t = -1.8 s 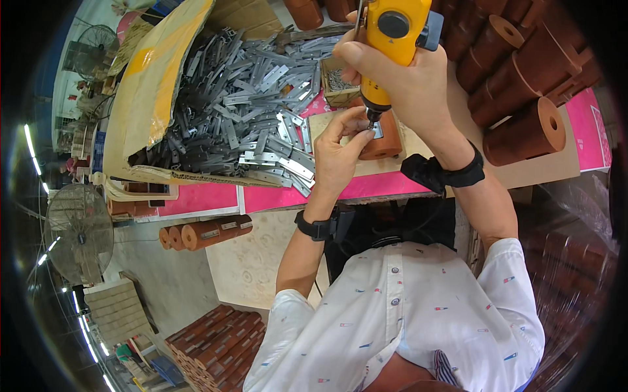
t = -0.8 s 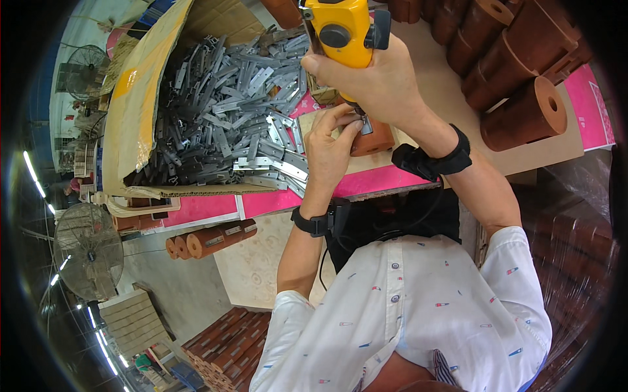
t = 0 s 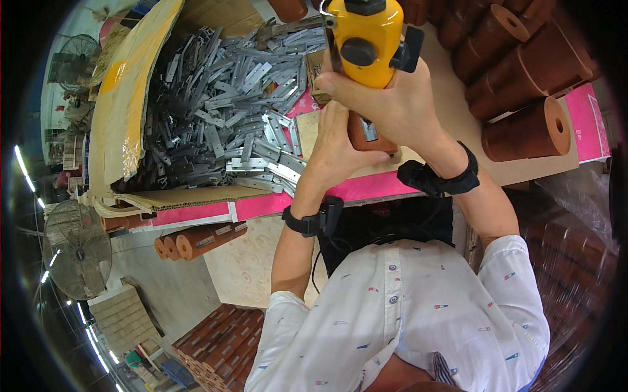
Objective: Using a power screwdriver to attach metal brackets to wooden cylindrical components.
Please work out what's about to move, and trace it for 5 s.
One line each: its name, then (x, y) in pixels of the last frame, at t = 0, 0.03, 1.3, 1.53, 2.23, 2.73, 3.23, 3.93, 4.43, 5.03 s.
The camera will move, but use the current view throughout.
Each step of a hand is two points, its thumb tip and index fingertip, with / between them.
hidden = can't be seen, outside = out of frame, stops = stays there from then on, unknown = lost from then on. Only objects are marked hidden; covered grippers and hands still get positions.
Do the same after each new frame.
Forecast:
yellow power screwdriver: (365, 47) (365, 47) (430, 52) (434, 55) (419, 62) (424, 63) (422, 62) (424, 61) (424, 58) (430, 56)
brown wooden cylinder: (373, 135) (373, 135) (393, 137) (382, 126) (371, 134) stops
flat metal bracket: hidden hidden hidden hidden hidden (267, 128) (278, 128) (368, 113) (369, 126) (369, 126)
left hand: (387, 156)/(359, 95) (387, 156)/(359, 95) (383, 153)/(389, 99) (368, 154)/(365, 90) (363, 167)/(343, 101) (274, 152)/(281, 140) (282, 127)/(276, 120) (359, 98)/(354, 84) (352, 98)/(346, 81) (352, 78)/(352, 73)
right hand: (322, 83)/(329, 60) (322, 84)/(328, 61) (392, 77)/(408, 45) (397, 78)/(411, 47) (379, 80)/(391, 59) (387, 81)/(398, 61) (385, 83)/(394, 59) (387, 81)/(396, 62) (384, 77)/(394, 59) (392, 72)/(399, 50)

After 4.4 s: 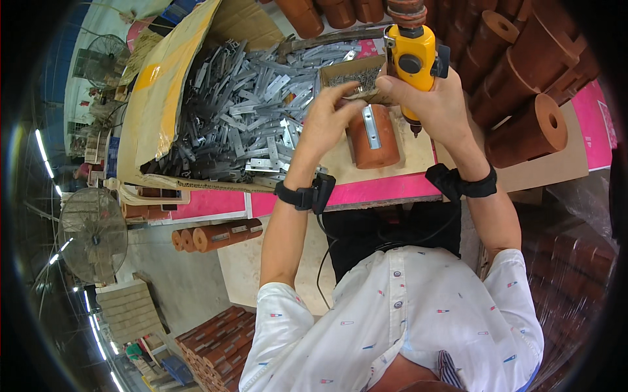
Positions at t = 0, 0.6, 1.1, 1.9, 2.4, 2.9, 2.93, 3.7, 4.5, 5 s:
yellow power screwdriver: (413, 66) (419, 64) (418, 60) (392, 41) (365, 38) (366, 42) (367, 42) (356, 33) (352, 41) (356, 45)
left hand: (360, 108)/(355, 93) (364, 91)/(365, 86) (356, 75)/(356, 69) (351, 121)/(348, 107) (365, 134)/(354, 109) (367, 133)/(359, 111) (367, 132)/(359, 111) (361, 118)/(357, 100) (364, 127)/(355, 105) (385, 170)/(347, 101)
right hand: (377, 84)/(388, 68) (384, 80)/(393, 60) (383, 77)/(392, 61) (351, 61)/(367, 54) (317, 54)/(331, 44) (322, 56)/(334, 46) (323, 55)/(334, 45) (317, 55)/(333, 34) (316, 68)/(332, 41) (319, 70)/(332, 46)

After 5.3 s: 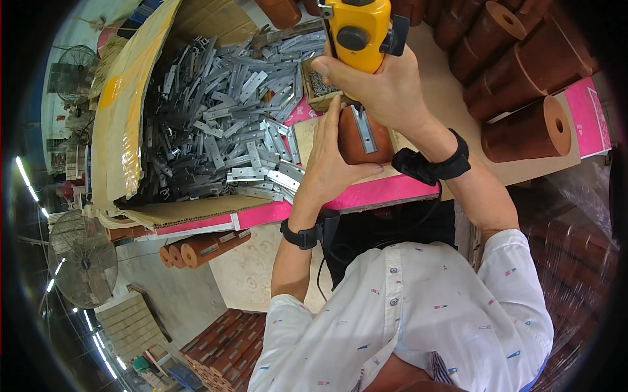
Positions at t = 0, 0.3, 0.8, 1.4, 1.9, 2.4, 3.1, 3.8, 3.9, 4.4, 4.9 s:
yellow power screwdriver: (358, 39) (354, 39) (408, 30) (425, 45) (402, 39) (371, 45) (361, 46) (355, 56) (354, 57) (366, 68) (361, 64)
brown wooden cylinder: (367, 138) (368, 138) (370, 146) (370, 146) (370, 146) (375, 157) (378, 156) (377, 157) (379, 157) (372, 150) (374, 149)
right hand: (312, 72)/(326, 44) (310, 73)/(323, 47) (357, 46)/(367, 26) (383, 54)/(387, 40) (351, 51)/(354, 38) (312, 77)/(328, 51) (315, 75)/(327, 52) (314, 98)/(324, 66) (317, 100)/(323, 74) (318, 117)/(333, 71) (320, 105)/(330, 73)

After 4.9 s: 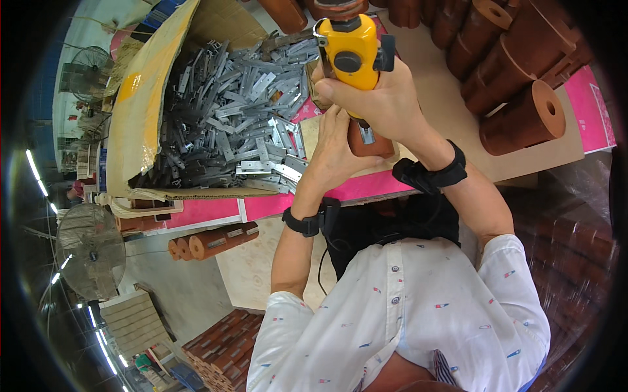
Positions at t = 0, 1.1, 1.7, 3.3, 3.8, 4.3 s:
yellow power screwdriver: (350, 59) (414, 68) (411, 70) (413, 71) (409, 73) (409, 61)
flat metal bracket: hidden hidden hidden (361, 104) (365, 122) (366, 125)
left hand: (381, 164)/(356, 101) (360, 166)/(341, 105) (360, 168)/(340, 108) (354, 86)/(351, 78) (363, 110)/(359, 97) (341, 81)/(337, 68)
right hand: (315, 94)/(325, 68) (383, 89)/(390, 64) (377, 87)/(382, 67) (381, 91)/(386, 70) (378, 94)/(382, 73) (376, 83)/(381, 64)

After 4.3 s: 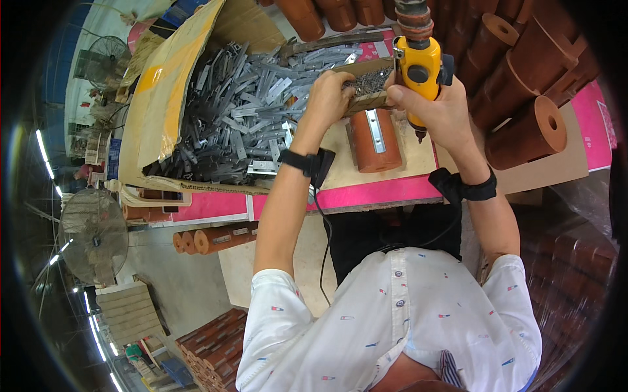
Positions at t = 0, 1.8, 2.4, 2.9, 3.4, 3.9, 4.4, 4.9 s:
yellow power screwdriver: (419, 75) (381, 43) (367, 36) (366, 41) (369, 44) (371, 49) (376, 53) (363, 46)
left hand: (355, 91)/(352, 77) (378, 134)/(369, 109) (368, 122)/(364, 100) (366, 121)/(364, 103) (370, 131)/(363, 105) (386, 172)/(354, 104) stops
right hand: (387, 94)/(393, 76) (341, 51)/(347, 44) (333, 48)/(344, 37) (335, 51)/(351, 36) (332, 65)/(347, 45) (336, 68)/(342, 54) (336, 74)/(346, 58) (330, 70)/(340, 48)

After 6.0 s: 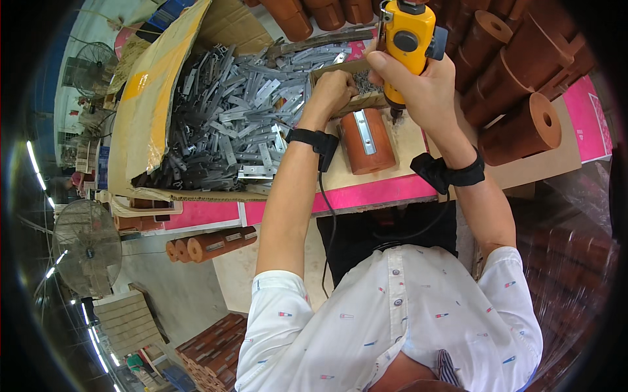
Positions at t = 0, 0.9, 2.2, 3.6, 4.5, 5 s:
yellow power screwdriver: (407, 47) (388, 50) (358, 56) (351, 69) (343, 64) (433, 87)
flat metal bracket: (365, 132) (365, 132) (365, 132) (365, 132) (367, 146) (354, 137)
left hand: (355, 91)/(354, 87) (321, 126)/(324, 114) (360, 144)/(356, 127) (384, 172)/(359, 111) (378, 173)/(355, 113) (363, 174)/(342, 118)
right hand: (369, 61)/(375, 47) (346, 67)/(357, 56) (317, 85)/(328, 62) (315, 111)/(327, 74) (318, 103)/(330, 70) (407, 109)/(415, 83)

